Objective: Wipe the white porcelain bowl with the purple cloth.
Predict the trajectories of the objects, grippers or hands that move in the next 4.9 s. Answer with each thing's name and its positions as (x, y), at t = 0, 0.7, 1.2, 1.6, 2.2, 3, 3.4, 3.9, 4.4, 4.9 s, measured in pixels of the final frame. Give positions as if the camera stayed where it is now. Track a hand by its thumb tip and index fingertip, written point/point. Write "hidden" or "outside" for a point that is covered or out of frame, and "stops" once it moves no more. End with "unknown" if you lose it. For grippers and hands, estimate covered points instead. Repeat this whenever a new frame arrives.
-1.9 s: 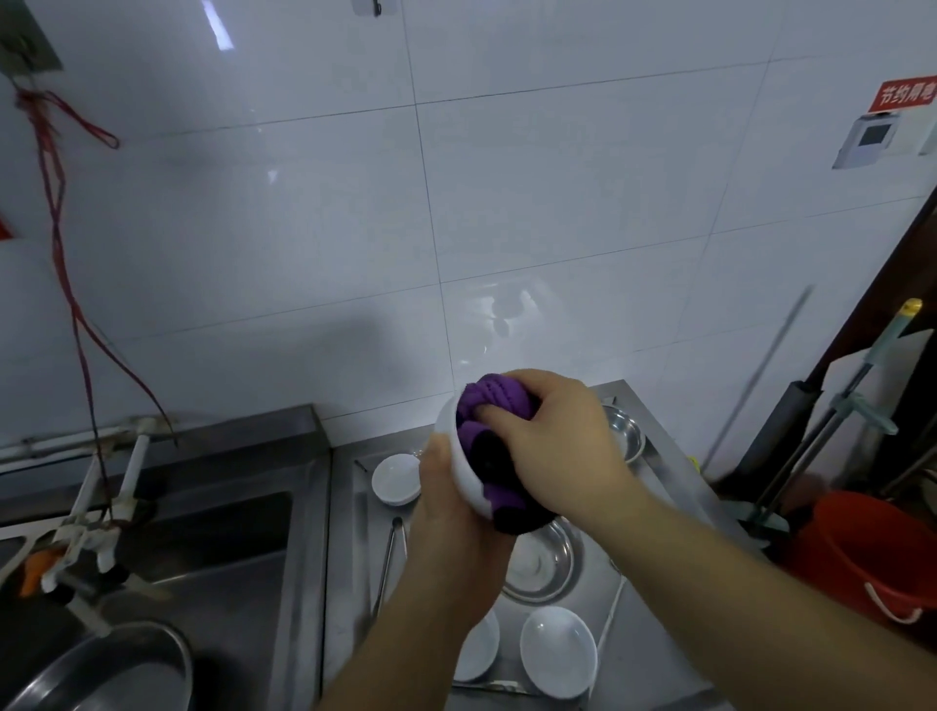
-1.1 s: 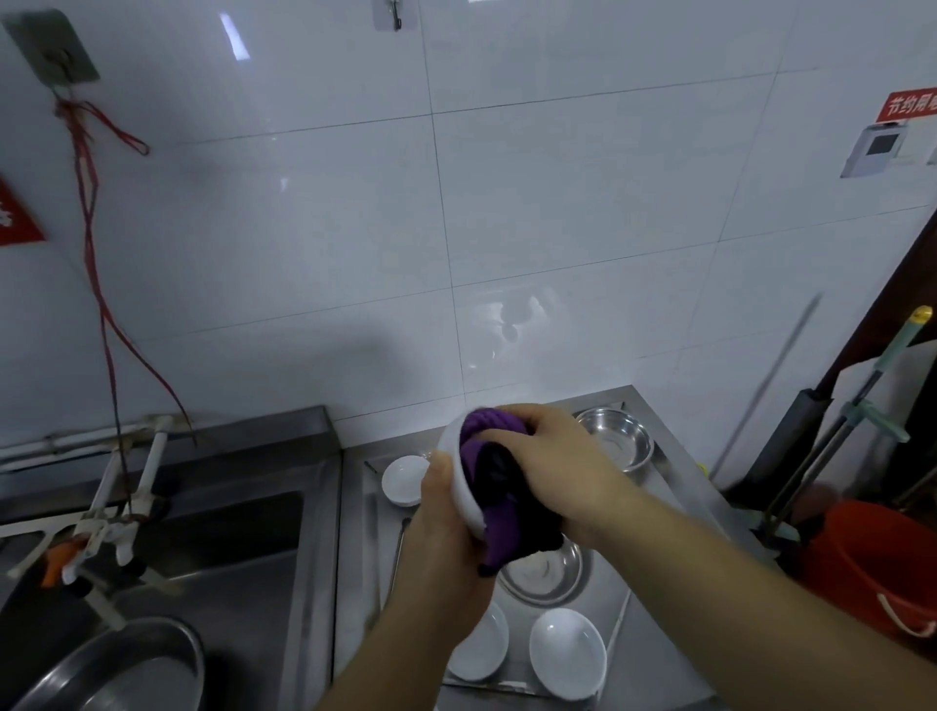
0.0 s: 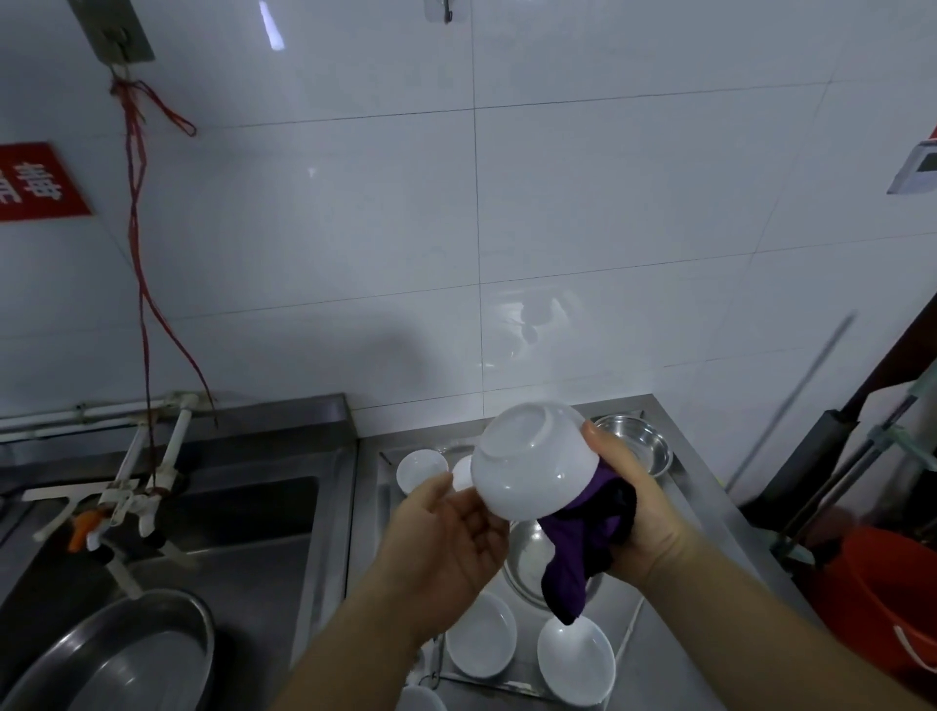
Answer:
purple cloth: (584, 531) (583, 497) (531, 433) (568, 452) (536, 468) (569, 447) (579, 494) (581, 549) (619, 556) (770, 550)
white porcelain bowl: (533, 460) (480, 448) (522, 517) (510, 447) (484, 417) (520, 452) (529, 460) (532, 457) (572, 468) (683, 478)
left hand: (460, 476)/(511, 494) (452, 434)/(462, 419) (513, 481)/(532, 465) (471, 448)/(485, 422) (476, 416)/(486, 407) (493, 453)/(507, 432) (528, 465)/(539, 457) (551, 505)/(558, 504) (514, 452)/(532, 449) (630, 472)/(635, 470)
right hand: (578, 429)/(530, 438) (589, 445)/(567, 439) (523, 425)/(512, 377) (555, 398)/(548, 391) (527, 451)/(539, 416) (547, 392)/(555, 389) (568, 443)/(565, 424) (564, 451)/(551, 459) (610, 460)/(596, 468) (722, 470)/(717, 473)

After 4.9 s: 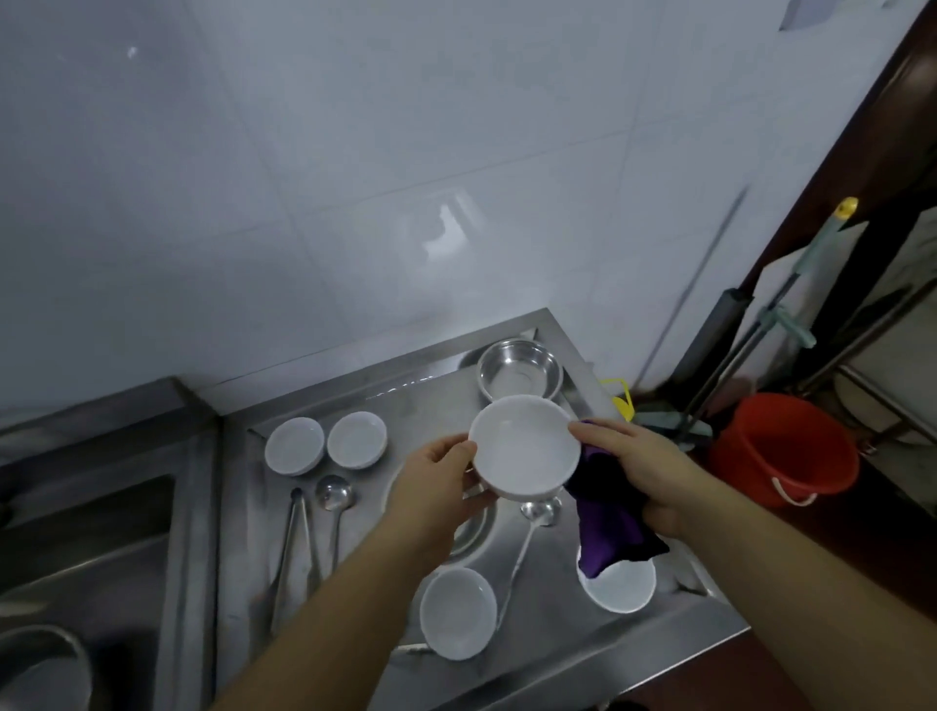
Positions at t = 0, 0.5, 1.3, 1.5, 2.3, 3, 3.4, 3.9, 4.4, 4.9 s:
purple cloth: (612, 516) (687, 454) (631, 492) (627, 493) (674, 538) (594, 479) (449, 464) (377, 510) (377, 568) (321, 561)
white porcelain bowl: (524, 446) (610, 421) (576, 455) stops
white porcelain bowl: (616, 583) (616, 583) (616, 583) (616, 583) (614, 575) (527, 506) (441, 465) (382, 517) (307, 524) (294, 545)
left hand: (469, 445)/(478, 440) (571, 419)/(575, 413) (547, 448)/(554, 444) (542, 449)/(549, 445) (588, 576)/(581, 574) (515, 524)/(515, 517) (419, 450)/(451, 446) (332, 474)/(396, 468) (248, 522)/(327, 479) (243, 541)/(345, 484)
right hand: (567, 429)/(564, 432) (645, 419)/(641, 409) (606, 458)/(602, 452) (602, 460)/(604, 462) (642, 499)/(639, 489) (588, 444)/(579, 439) (441, 485)/(422, 423) (391, 521)/(347, 490) (337, 535)/(348, 542) (296, 510)/(259, 504)

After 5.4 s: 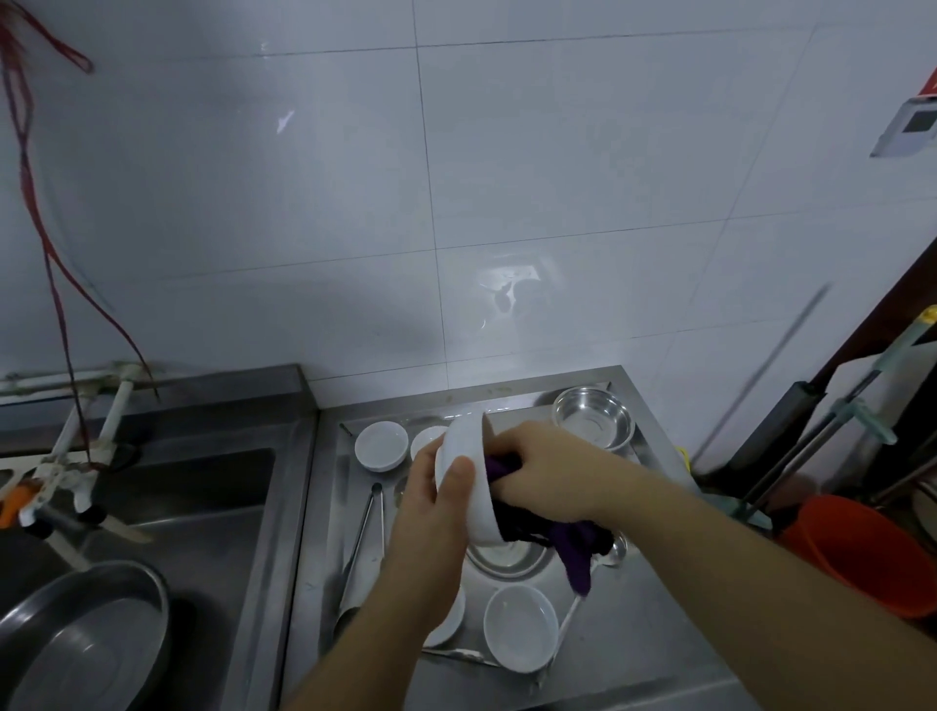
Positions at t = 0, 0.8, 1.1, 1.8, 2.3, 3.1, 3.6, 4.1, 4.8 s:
purple cloth: (549, 525) (552, 522) (553, 537) (554, 478) (462, 437) (493, 500) (453, 470) (461, 402) (526, 449)
white porcelain bowl: (468, 478) (500, 455) (495, 448) (427, 409) (453, 521) (424, 391) (402, 392) (460, 466) (449, 436)
left hand: (468, 457)/(464, 426) (438, 469)/(483, 489) (445, 466)/(475, 451) (389, 414)/(397, 385) (444, 476)/(474, 453) (395, 408)/(406, 372) (382, 396)/(389, 381) (449, 439)/(462, 425) (443, 447)/(450, 428)
right hand: (492, 483)/(476, 490) (531, 415)/(490, 439) (542, 428)/(496, 447) (547, 424)/(541, 418) (439, 458)/(435, 389) (488, 425)/(486, 424) (419, 470)/(448, 420) (445, 400)/(442, 357) (505, 421)/(498, 400)

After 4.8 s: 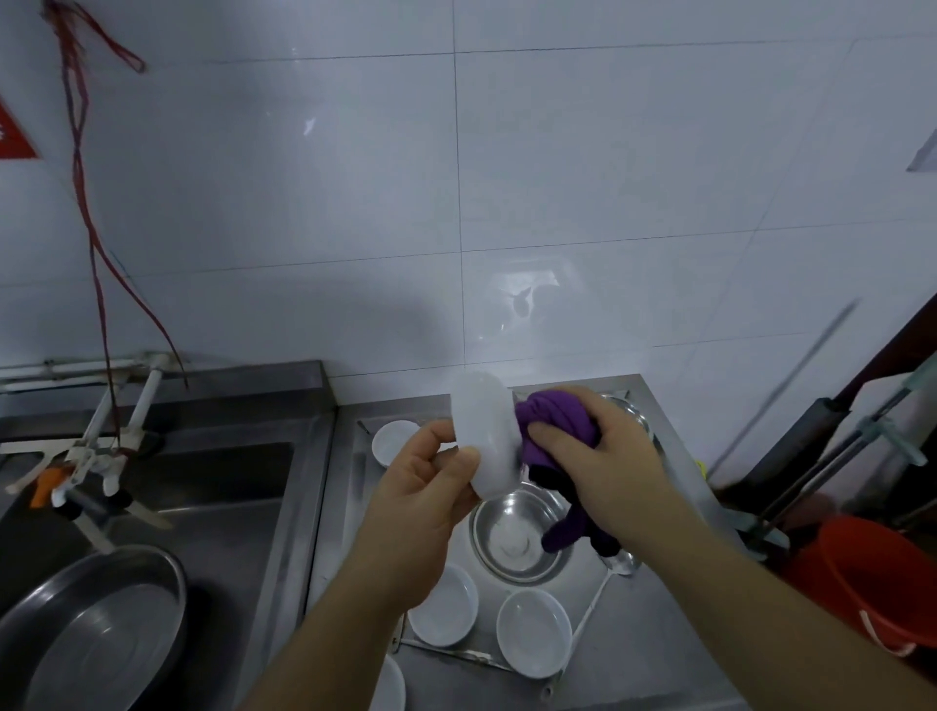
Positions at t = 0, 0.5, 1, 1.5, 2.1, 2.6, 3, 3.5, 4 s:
purple cloth: (558, 452) (580, 488) (597, 555) (665, 570) (771, 590) (744, 547) (715, 538) (710, 523) (726, 527)
white porcelain bowl: (485, 434) (511, 437) (533, 464) (607, 477) (695, 547) (682, 520) (664, 512) (659, 507) (657, 507)
left hand: (476, 445)/(484, 427) (509, 495)/(524, 476) (533, 526)/(559, 491) (574, 481)/(555, 437) (659, 531)/(667, 524) (647, 513)/(646, 512) (632, 501)/(630, 500) (627, 497)/(634, 498) (622, 520)/(622, 524)
right hand: (538, 423)/(531, 402) (565, 395)/(554, 391) (580, 442)/(555, 460) (655, 475)/(636, 475) (731, 547)/(743, 529) (722, 513)/(728, 504) (698, 507)/(705, 498) (693, 506)/(703, 493) (710, 516)/(717, 505)

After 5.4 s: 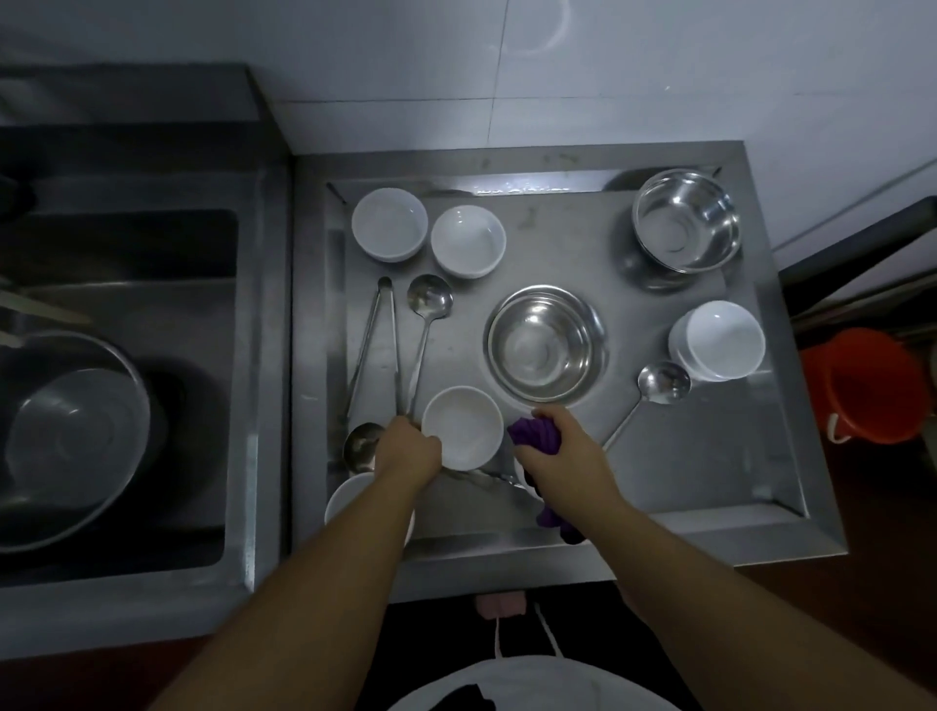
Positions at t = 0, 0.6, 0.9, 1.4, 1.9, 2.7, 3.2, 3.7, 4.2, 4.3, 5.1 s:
purple cloth: (542, 462) (538, 400) (476, 315) (380, 278) (392, 507) (335, 427) (483, 481) (498, 491) (494, 391) (490, 333) (520, 292)
white porcelain bowl: (461, 428) (460, 370) (451, 314) (373, 322) (271, 357) (269, 323) (365, 351) (427, 311) (258, 273) (276, 297) (365, 357)
left hand: (431, 443)/(416, 435) (436, 401)/(446, 396) (412, 302)/(469, 292) (253, 259)/(425, 227) (21, 445)/(416, 291) unknown
right hand: (519, 447)/(527, 424) (530, 373)/(536, 343) (456, 337)/(455, 234) (395, 300)/(339, 191) (282, 448)/(251, 420) (265, 415)/(237, 398) (403, 214)/(345, 281) (495, 235)/(409, 256) (492, 258)/(485, 263) (484, 198)/(527, 127) (526, 133)/(492, 94)

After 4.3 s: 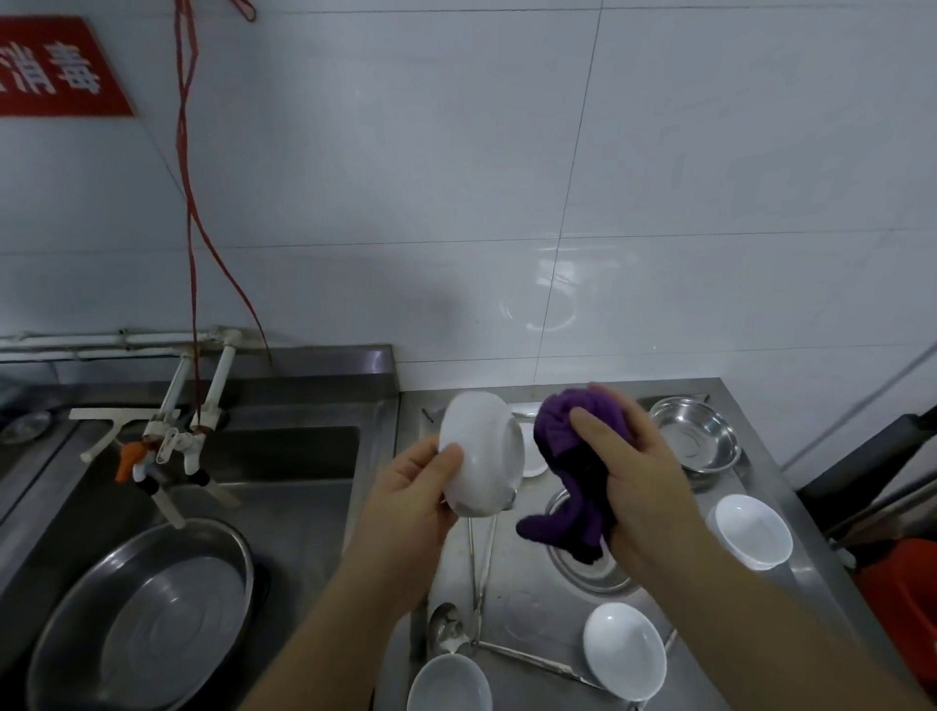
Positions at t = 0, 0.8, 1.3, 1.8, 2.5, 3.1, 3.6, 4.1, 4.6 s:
purple cloth: (577, 466) (585, 453) (545, 526) (506, 480) (555, 419) (597, 518) (609, 570) (641, 603) (785, 632)
white porcelain bowl: (482, 453) (529, 474) (480, 415) (479, 413) (513, 458) (510, 448) (525, 474) (565, 505) (681, 531)
left hand: (458, 450)/(470, 430) (487, 473)/(509, 443) (449, 418)/(451, 401) (464, 423)/(476, 418) (477, 446)/(487, 427) (522, 479)/(535, 493) (549, 524)/(562, 502) (504, 492)/(518, 487) (624, 520)/(639, 510)
right hand: (573, 412)/(582, 389) (581, 390)/(567, 377) (550, 455)/(552, 454) (487, 486)/(496, 438) (553, 407)/(558, 382) (571, 458)/(542, 428) (548, 477)/(535, 506) (593, 510)/(579, 512) (750, 544)/(735, 555)

